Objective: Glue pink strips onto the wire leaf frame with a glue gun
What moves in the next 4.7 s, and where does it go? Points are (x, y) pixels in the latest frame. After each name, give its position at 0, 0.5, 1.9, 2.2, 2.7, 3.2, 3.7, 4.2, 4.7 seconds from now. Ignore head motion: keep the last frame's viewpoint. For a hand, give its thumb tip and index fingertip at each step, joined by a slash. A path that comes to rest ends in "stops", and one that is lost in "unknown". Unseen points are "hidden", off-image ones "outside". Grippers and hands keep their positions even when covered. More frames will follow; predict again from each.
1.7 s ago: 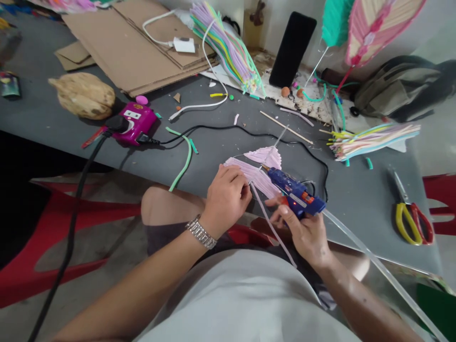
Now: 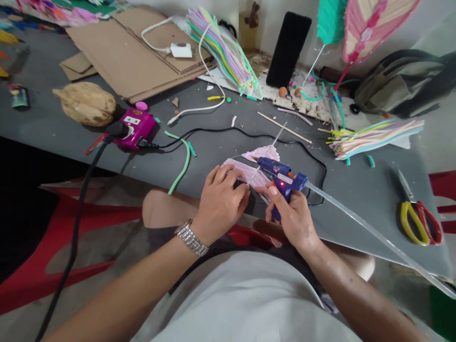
blue hot glue gun: (284, 179) (323, 188) (266, 167) (286, 163) (287, 202) (294, 194) (294, 192) (317, 190) (347, 187)
wire leaf frame with pink strips: (252, 165) (259, 169) (248, 169) (253, 172) (260, 170) (259, 169) (260, 168) (263, 168) (266, 167)
long pink strip: (264, 199) (284, 224) (265, 199) (285, 223) (271, 207) (274, 202) (276, 202) (296, 221) (293, 221)
left hand: (248, 191)/(249, 191) (255, 198)/(249, 194) (254, 202)/(254, 187) (254, 204)/(255, 188) (252, 208)/(255, 202) (261, 210)/(269, 204) (264, 208)/(270, 200) (257, 208)/(268, 202) (260, 205)/(267, 202)
right hand: (269, 185)/(264, 193) (297, 198)/(302, 197) (259, 184)/(259, 175) (274, 186)/(270, 177) (279, 214)/(283, 207) (289, 206)/(292, 203) (288, 204)/(292, 200) unknown

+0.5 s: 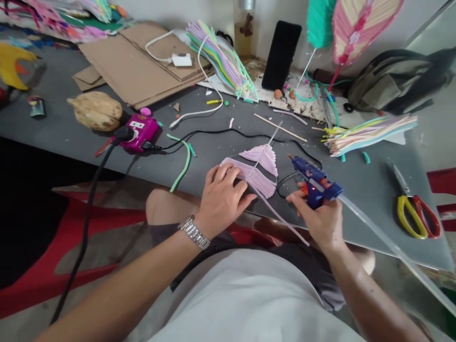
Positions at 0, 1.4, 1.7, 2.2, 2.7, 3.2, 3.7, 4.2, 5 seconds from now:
blue hot glue gun: (316, 182) (261, 165) (280, 159) (283, 198) (290, 190) (289, 188) (311, 184) (338, 180) (293, 185)
wire leaf frame with pink strips: (255, 166) (244, 167) (249, 169) (256, 168) (255, 166) (256, 165) (259, 166) stops
long pink strip: (280, 219) (261, 195) (281, 218) (267, 203) (270, 198) (272, 197) (291, 215) (288, 215) (284, 227)
left hand: (252, 194)/(246, 191) (251, 199)/(251, 184) (251, 200)/(251, 185) (249, 204)/(252, 198) (258, 206)/(265, 200) (260, 204)/(267, 196) (254, 203)/(265, 198) (257, 201)/(263, 198) (270, 215)/(272, 201)
right hand: (292, 193)/(297, 192) (255, 180)/(255, 173) (269, 182)/(266, 174) (276, 209)/(280, 203) (285, 201)/(288, 198) (284, 200)/(288, 196) unknown

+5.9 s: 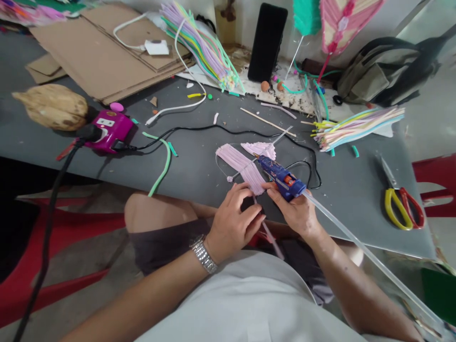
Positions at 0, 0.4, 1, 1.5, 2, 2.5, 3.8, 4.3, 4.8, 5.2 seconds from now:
blue hot glue gun: (284, 180) (285, 180) (298, 206) (293, 195) (303, 201) (289, 215) (283, 215) stops
long pink strip: (269, 234) (269, 226) (266, 224) (259, 204) (264, 220) (264, 221) (273, 219) (271, 220) (261, 192) hidden
left hand: (260, 215)/(261, 211) (253, 218)/(262, 208) (251, 215)/(257, 203) (246, 194)/(252, 191) (248, 187)/(254, 187) (251, 186)/(249, 189) (252, 185)/(250, 189) stops
right hand: (269, 190)/(266, 185) (269, 190)/(266, 186) (276, 216)/(271, 210) (272, 206)/(266, 197) (284, 213)/(282, 210) (282, 223)/(290, 228) (285, 224)/(288, 225) (284, 225)/(291, 229) (286, 223)/(292, 226) (282, 222)/(289, 223)

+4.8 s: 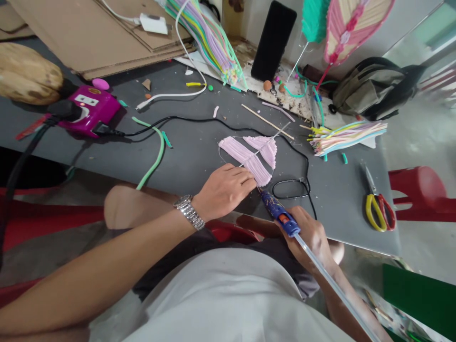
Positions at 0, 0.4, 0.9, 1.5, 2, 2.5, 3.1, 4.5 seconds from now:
blue hot glue gun: (281, 215) (279, 213) (279, 212) (280, 213) (281, 214) (281, 215) (282, 214) (339, 194)
right hand: (281, 223)/(287, 226) (278, 222)/(283, 223) (283, 220)/(287, 225) (283, 219)/(289, 227) (285, 222)/(289, 229) (285, 223)/(290, 229) (281, 222)/(289, 229) (270, 199)/(262, 199)

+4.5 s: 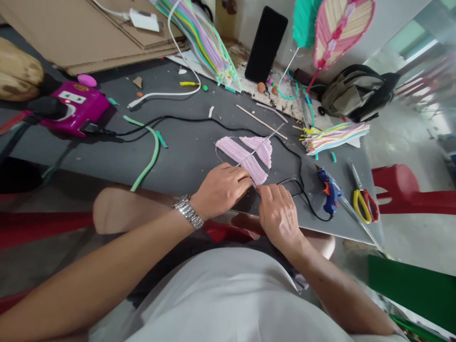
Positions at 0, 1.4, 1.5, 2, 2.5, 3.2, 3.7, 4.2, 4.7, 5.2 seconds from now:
long pink strip: (256, 189) (259, 185) (259, 186) (260, 185) (261, 184) (261, 186) (262, 183) (264, 183) stops
left hand: (249, 184)/(247, 187) (252, 173)/(252, 177) (254, 172)/(251, 178) (260, 172)/(251, 177) (261, 177)/(254, 178) (260, 175)/(258, 180) (259, 175)/(258, 180) (259, 181)/(257, 183) (257, 184)/(255, 187) (258, 191)/(254, 189)
right hand: (267, 197)/(259, 198) (269, 194)/(263, 196) (269, 194)/(264, 195) (269, 193)/(263, 198) (271, 193)/(264, 196) (270, 191)/(268, 197) (270, 188)/(266, 189) (271, 187)/(266, 189) (275, 188)/(271, 194) (275, 189)/(271, 192)

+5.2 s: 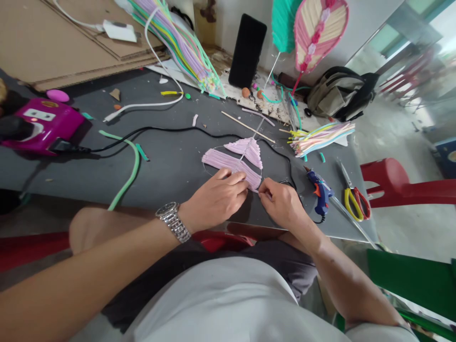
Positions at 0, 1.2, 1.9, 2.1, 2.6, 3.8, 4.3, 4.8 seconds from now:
long pink strip: (255, 191) (277, 205) (276, 174) (275, 172) (269, 171) (257, 151) (246, 152) (240, 150)
left hand: (246, 198)/(243, 196) (242, 201)/(246, 194) (241, 201)/(247, 197) (239, 200)/(247, 197) (238, 200)/(247, 196) (248, 182)/(247, 187) (247, 179)/(249, 183) (243, 176)/(253, 166)
right hand: (264, 194)/(261, 197) (259, 195)/(256, 195) (252, 184)/(255, 188) (251, 183)/(253, 188) (248, 183)/(251, 187) (255, 183)/(256, 189) (255, 183)/(256, 189) (254, 184)/(251, 184)

